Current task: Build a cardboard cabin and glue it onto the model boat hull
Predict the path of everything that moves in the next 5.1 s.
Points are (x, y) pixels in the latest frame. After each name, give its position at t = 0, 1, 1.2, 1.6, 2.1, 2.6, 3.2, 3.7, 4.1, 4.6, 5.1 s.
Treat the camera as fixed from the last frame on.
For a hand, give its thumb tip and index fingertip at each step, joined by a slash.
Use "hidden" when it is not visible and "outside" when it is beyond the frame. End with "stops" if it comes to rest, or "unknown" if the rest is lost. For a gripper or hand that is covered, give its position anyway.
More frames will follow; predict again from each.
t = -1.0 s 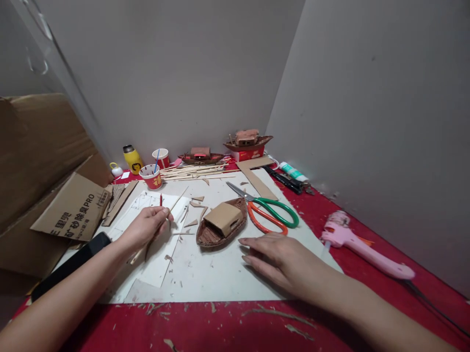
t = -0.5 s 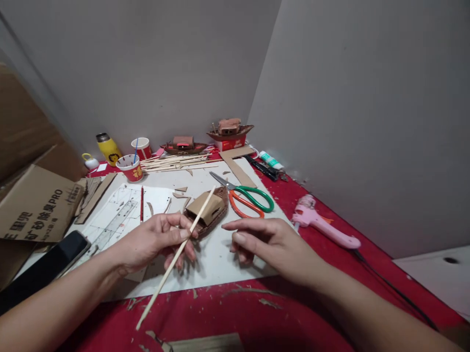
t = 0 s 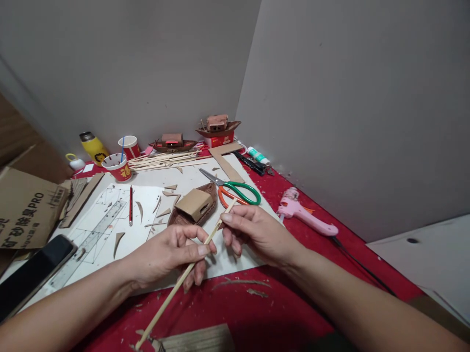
thin wooden stick: (187, 273) (174, 261) (171, 259) (180, 251) (208, 303) (215, 329) (73, 247) (186, 240) (203, 237) (204, 233) (204, 231)
scissors with green and orange handles: (230, 189) (227, 189) (223, 193) (238, 187) (256, 170) (243, 190) (226, 212) (226, 216) (217, 224) (217, 224) (215, 228)
corrugated cardboard strip: (197, 340) (197, 340) (197, 340) (197, 340) (197, 340) (217, 348) (141, 278) (98, 238) stops
left hand: (212, 247)/(213, 253) (197, 230)/(208, 227) (192, 228)/(199, 232) (198, 237)/(199, 246) (219, 345)/(209, 334) outside (80, 210)/(106, 212) (177, 201)/(178, 202) (194, 220)/(194, 219) (192, 221)/(193, 217) (199, 224)/(193, 220)
right hand: (220, 216)/(228, 235) (235, 203)/(237, 198) (231, 200)/(233, 192) (239, 205)/(241, 202) (238, 203)/(246, 194) (226, 211)/(238, 201) (219, 225)/(228, 219) (218, 237)/(231, 223) (216, 238)/(224, 226) (220, 237)/(228, 227) (225, 239)/(229, 230)

